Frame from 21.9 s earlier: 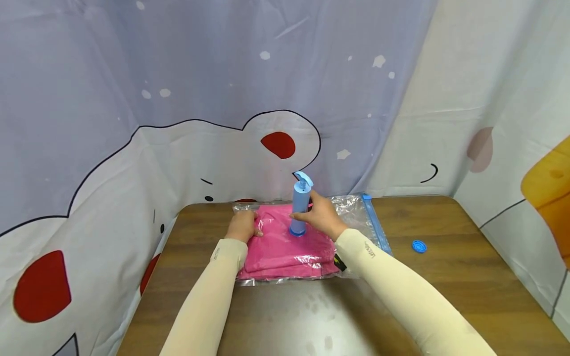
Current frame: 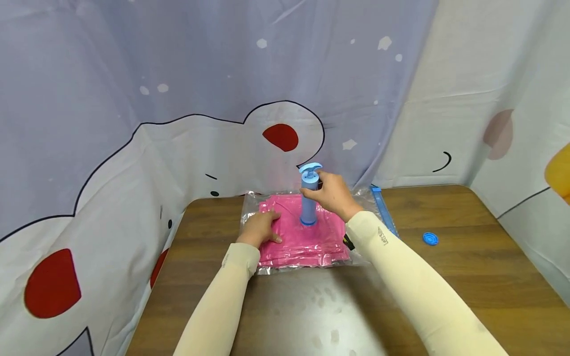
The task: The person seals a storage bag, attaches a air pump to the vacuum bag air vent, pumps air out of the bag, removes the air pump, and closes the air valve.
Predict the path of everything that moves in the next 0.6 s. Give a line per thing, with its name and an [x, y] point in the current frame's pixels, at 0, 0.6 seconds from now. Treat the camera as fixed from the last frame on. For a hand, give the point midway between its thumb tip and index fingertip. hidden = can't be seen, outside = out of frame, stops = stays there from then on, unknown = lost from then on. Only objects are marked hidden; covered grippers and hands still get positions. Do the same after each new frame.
left hand: [279, 226] [308, 193]

